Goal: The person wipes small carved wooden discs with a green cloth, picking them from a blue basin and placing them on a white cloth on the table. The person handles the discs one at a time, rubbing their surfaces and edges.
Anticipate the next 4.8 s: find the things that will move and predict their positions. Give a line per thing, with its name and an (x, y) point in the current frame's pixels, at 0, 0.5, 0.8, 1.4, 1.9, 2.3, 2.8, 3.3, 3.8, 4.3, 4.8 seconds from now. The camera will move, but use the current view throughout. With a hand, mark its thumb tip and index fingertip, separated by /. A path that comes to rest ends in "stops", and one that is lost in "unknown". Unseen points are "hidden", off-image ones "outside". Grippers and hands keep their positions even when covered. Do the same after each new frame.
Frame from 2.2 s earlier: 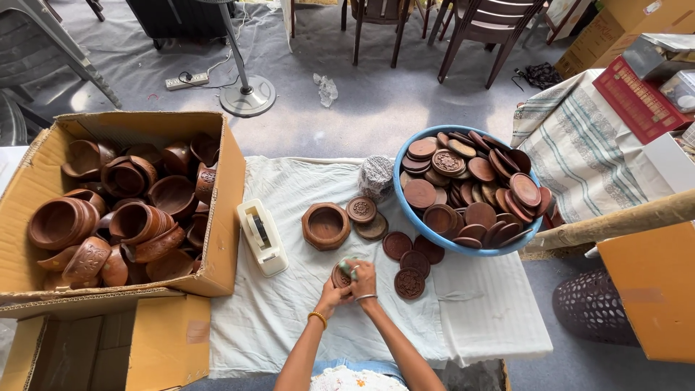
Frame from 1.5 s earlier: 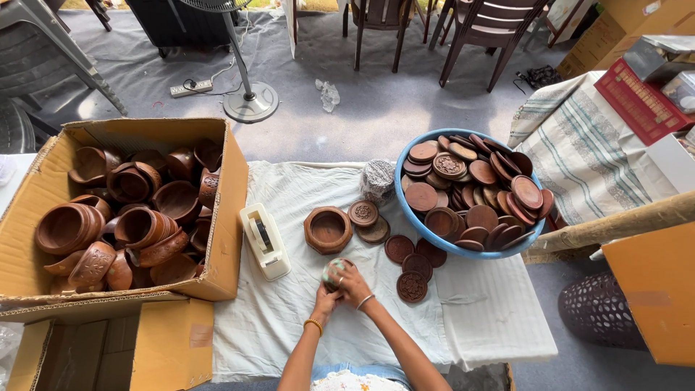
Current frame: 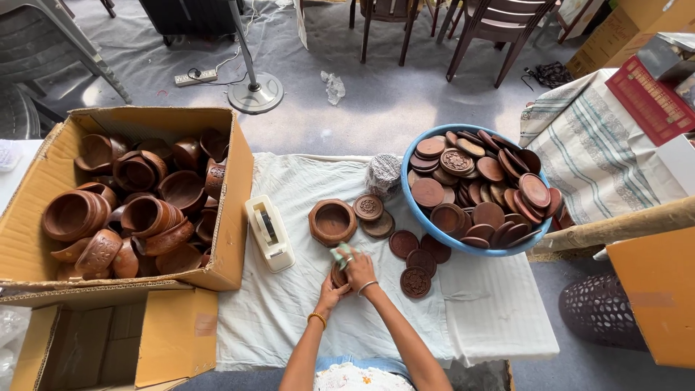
green wiping cloth: (341, 256) (341, 257) (328, 271) (335, 266) (335, 259) (328, 268) (331, 257) (337, 254) (338, 255) (343, 258) (332, 262)
right hand: (347, 269)/(337, 247) (349, 271)/(338, 248) (339, 291)/(317, 273) (340, 275)/(328, 266) (342, 267)/(342, 247) (334, 279)/(325, 260) (342, 266)/(332, 251) (346, 265)/(340, 245) (347, 265)/(338, 247) (348, 261)/(341, 251) (339, 275)/(325, 265)

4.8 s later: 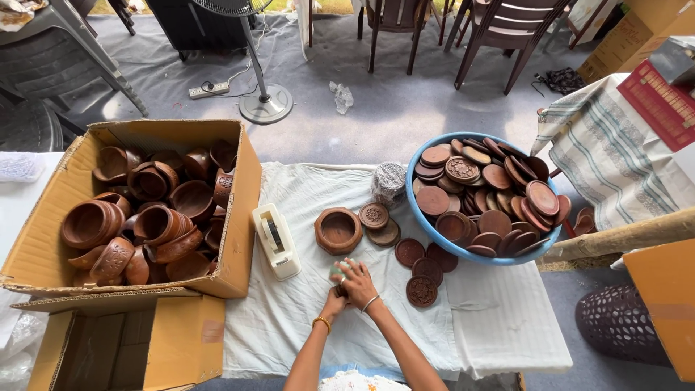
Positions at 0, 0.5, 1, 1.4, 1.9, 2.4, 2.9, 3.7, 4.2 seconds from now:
green wiping cloth: (339, 274) (331, 276) (333, 274) (353, 266) (337, 271) (332, 275) (329, 278) (334, 278) (340, 271)
right hand: (345, 287)/(332, 277) (341, 293)/(323, 281) (336, 287)/(322, 273) (357, 268)/(351, 255) (348, 284)/(330, 266) (343, 290)/(326, 279) (337, 292)/(320, 282) (343, 291)/(327, 274) (347, 283)/(333, 267)

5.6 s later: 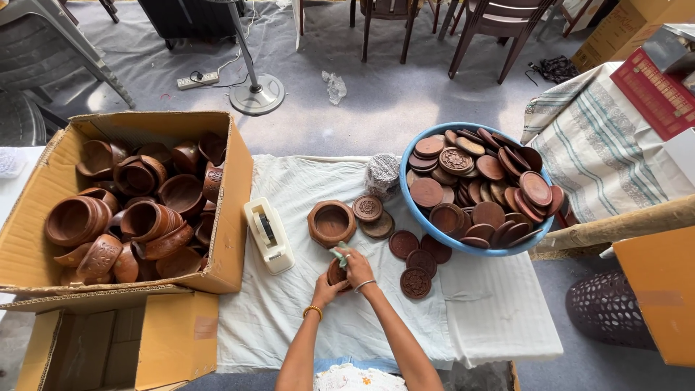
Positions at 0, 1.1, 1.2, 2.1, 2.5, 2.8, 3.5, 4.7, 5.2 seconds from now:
green wiping cloth: (340, 257) (341, 261) (330, 269) (344, 258) (335, 257) (328, 272) (330, 272) (342, 268) (341, 271)
right hand: (348, 263)/(335, 247) (350, 264)/(337, 256) (336, 274)/(325, 268) (353, 265)/(340, 250) (347, 271)/(329, 253) (338, 289)/(320, 274) (336, 290)/(323, 273) (350, 266)/(343, 258) (336, 278)/(337, 268)

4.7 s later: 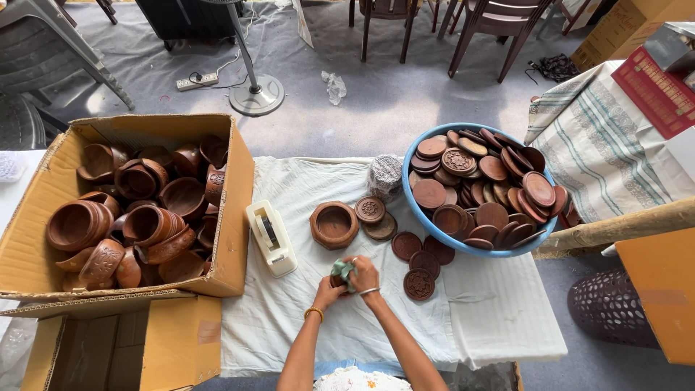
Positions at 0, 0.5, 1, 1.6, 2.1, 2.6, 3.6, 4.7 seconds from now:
green wiping cloth: (343, 270) (342, 274) (332, 278) (346, 263) stops
right hand: (352, 268)/(345, 261) (337, 281)/(339, 271) (333, 282)/(327, 267) (353, 267)/(344, 255) (352, 264)/(344, 252) (352, 265)/(340, 251) (360, 268)/(349, 252) (354, 268)/(347, 251)

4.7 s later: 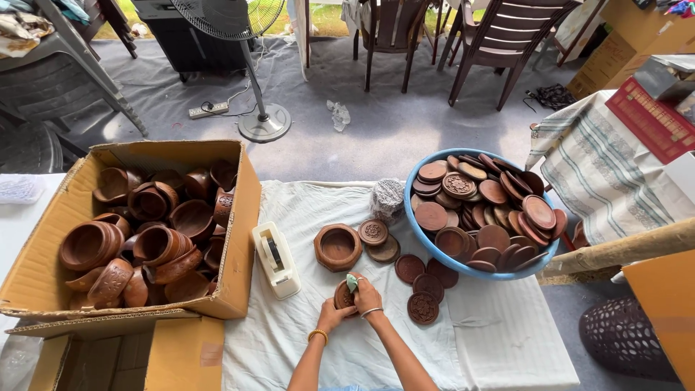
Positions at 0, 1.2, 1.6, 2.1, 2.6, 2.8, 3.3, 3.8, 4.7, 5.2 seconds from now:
green wiping cloth: (352, 282) (354, 286) (344, 286) (336, 294) (340, 288) (345, 288) (351, 285) (336, 294) (344, 282) (363, 286)
left hand: (357, 306)/(350, 303) (353, 305)/(351, 301) (351, 307)/(350, 301) (348, 309)/(346, 304) (349, 306)/(348, 302) (351, 306)/(350, 299) (351, 306)/(348, 301) (352, 310)/(347, 304) (352, 305)/(348, 300) (342, 290)/(342, 285)
right hand: (357, 288)/(351, 271) (364, 293)/(353, 274) (355, 293)/(340, 271) (343, 310)/(330, 277) (346, 296)/(338, 270) (353, 295)/(344, 270) (356, 290)/(350, 269) (345, 303)/(328, 283) (354, 288)/(340, 269) (370, 293)/(361, 273)

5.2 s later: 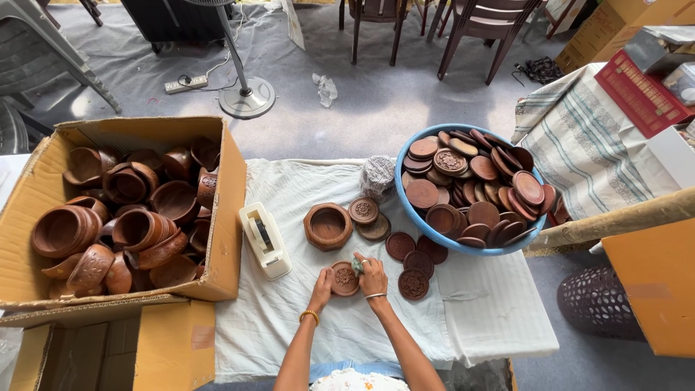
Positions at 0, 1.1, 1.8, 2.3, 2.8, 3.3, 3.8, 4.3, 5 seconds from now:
green wiping cloth: (357, 266) (351, 271) (349, 269) (342, 270) (336, 278) (349, 271) (351, 268) (350, 270) (347, 275)
left hand: (337, 270)/(336, 265) (340, 277)/(338, 265) (352, 300)/(336, 258) (353, 297)/(334, 259) stops
right hand: (364, 273)/(356, 253) (359, 276)/(350, 265) (356, 273)/(352, 263) (352, 274)/(345, 263) (343, 282)/(336, 271) (357, 277)/(350, 263) (357, 272)/(351, 260) (357, 273)/(350, 262) (353, 276)/(346, 268)

